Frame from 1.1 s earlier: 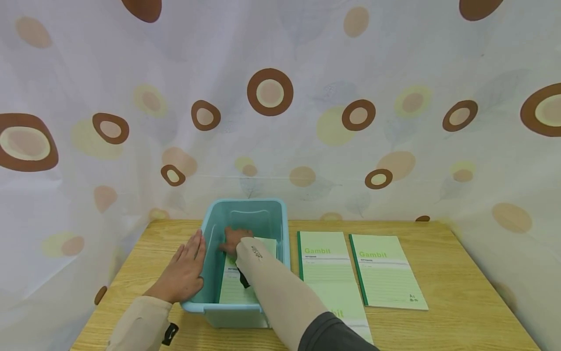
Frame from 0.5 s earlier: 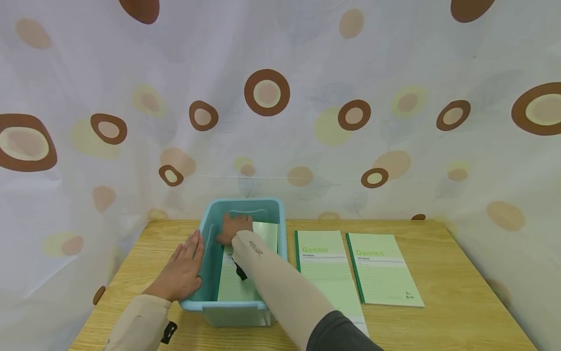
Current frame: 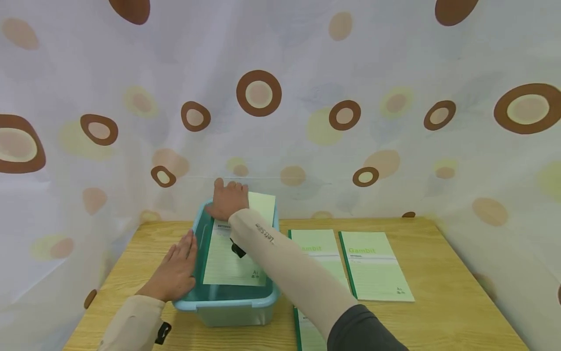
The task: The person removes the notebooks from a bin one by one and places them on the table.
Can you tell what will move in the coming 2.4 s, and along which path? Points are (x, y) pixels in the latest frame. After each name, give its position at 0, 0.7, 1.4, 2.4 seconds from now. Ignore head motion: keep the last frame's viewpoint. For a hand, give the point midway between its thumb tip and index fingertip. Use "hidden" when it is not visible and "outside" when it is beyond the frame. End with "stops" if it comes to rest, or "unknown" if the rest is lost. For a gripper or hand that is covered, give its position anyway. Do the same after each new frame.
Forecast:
light green notebook with dark green spine: (239, 239) (301, 208) (393, 280) hidden
right hand: (224, 196) (282, 155) (360, 236) unknown

